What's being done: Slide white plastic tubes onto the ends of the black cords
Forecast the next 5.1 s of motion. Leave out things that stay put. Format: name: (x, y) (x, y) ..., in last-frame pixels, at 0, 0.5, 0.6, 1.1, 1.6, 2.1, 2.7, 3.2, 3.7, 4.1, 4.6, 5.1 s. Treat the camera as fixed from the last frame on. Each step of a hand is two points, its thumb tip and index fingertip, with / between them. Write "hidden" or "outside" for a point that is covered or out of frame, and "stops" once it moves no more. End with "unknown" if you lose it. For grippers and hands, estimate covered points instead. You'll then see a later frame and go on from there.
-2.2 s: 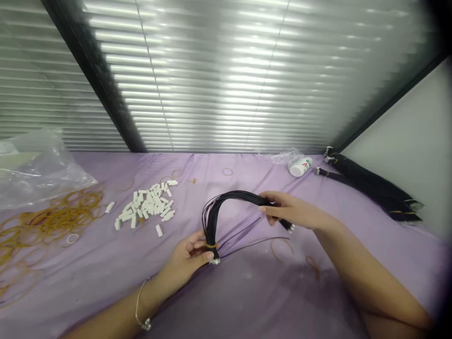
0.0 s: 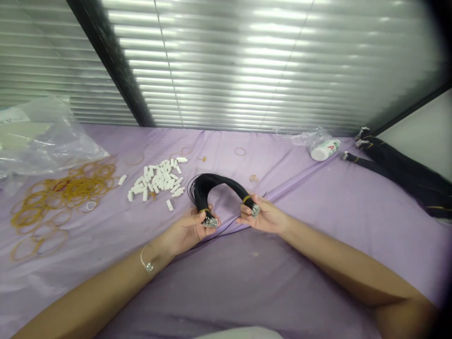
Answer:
left hand: (208, 213)/(213, 208) (200, 205)/(207, 202) (201, 206)/(207, 201) (206, 212)/(216, 200) (206, 215)/(213, 200) (206, 215)/(210, 213) (208, 209)/(215, 208) (205, 205)/(211, 207) (196, 196)/(212, 205) (195, 195)/(210, 204) (193, 195)/(206, 203) (195, 194)/(206, 203)
right hand: (253, 195)/(244, 199) (258, 185)/(244, 194) (259, 187)/(248, 200) (253, 199)/(241, 198) (244, 207)/(232, 194) (241, 207)/(242, 206) (242, 204)/(238, 202) (246, 193)/(240, 200) (246, 189)/(238, 198) (250, 184)/(239, 197) stops

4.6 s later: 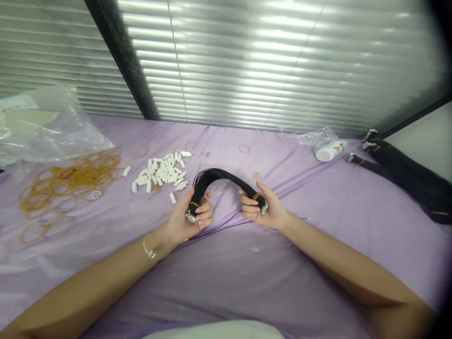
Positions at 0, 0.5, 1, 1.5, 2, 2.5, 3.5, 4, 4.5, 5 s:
left hand: (196, 189)/(209, 197) (198, 188)/(208, 197) (197, 188)/(207, 197) (196, 187)/(203, 197) (196, 187)/(195, 200) (198, 189)/(200, 198) stops

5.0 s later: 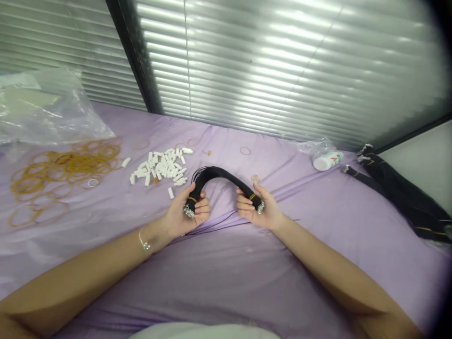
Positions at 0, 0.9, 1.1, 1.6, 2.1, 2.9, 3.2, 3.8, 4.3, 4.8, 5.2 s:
bundle of black cords: (220, 172) (219, 173) (219, 172) (219, 172) (219, 173) (220, 172) (222, 173) (225, 178) (226, 188) (226, 188) (228, 208)
left hand: (198, 186)/(199, 195) (198, 186)/(198, 195) (197, 186)/(198, 196) (199, 187)/(200, 196) (196, 186)/(198, 196) (198, 186)/(199, 196) (203, 186)/(206, 198) (219, 222)/(226, 223) (221, 237)/(226, 231) (222, 240)/(229, 230) (207, 208)/(215, 194)
right hand: (251, 184)/(242, 191) (250, 184)/(242, 191) (250, 184)/(241, 191) (250, 184)/(241, 192) (250, 184)/(241, 192) (249, 185)/(241, 193) (248, 187)/(240, 194) (234, 230)/(231, 215) (236, 239)/(226, 223) (236, 234)/(229, 219) (246, 206)/(242, 198)

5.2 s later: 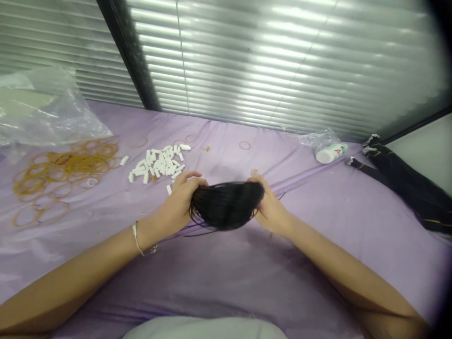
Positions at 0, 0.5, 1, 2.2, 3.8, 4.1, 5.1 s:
bundle of black cords: (226, 204) (222, 164) (226, 166) (225, 175) (233, 174) stops
left hand: (205, 205)/(212, 191) (215, 184)/(209, 172) (220, 177)/(218, 170) (218, 188)/(216, 179) (218, 189)/(222, 179) (221, 191)/(224, 182) (220, 192)/(224, 182)
right hand: (245, 202)/(240, 194) (240, 183)/(247, 181) (232, 177)/(235, 166) (233, 183)/(237, 172) (244, 184)/(245, 180) stops

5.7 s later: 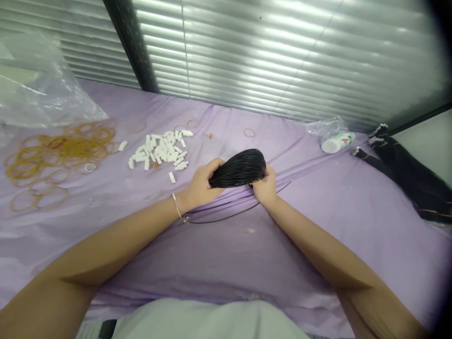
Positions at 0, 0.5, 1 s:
bundle of black cords: (240, 168) (237, 170) (238, 156)
left hand: (226, 185)/(227, 177) (226, 182)/(225, 175) (217, 172)/(213, 167)
right hand: (249, 176)/(250, 175) (248, 174)/(245, 165) (270, 171)/(272, 166)

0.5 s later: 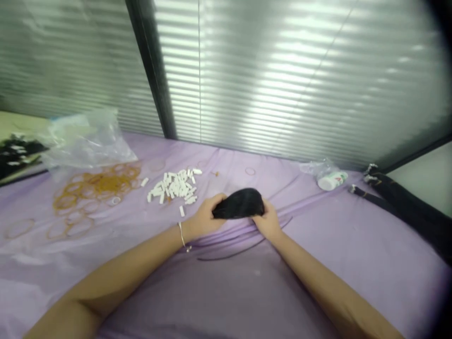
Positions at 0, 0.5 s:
bundle of black cords: (240, 203) (240, 191)
left hand: (230, 214)/(229, 208) (223, 205)/(219, 201)
right hand: (250, 207)/(247, 199) (270, 205)/(271, 200)

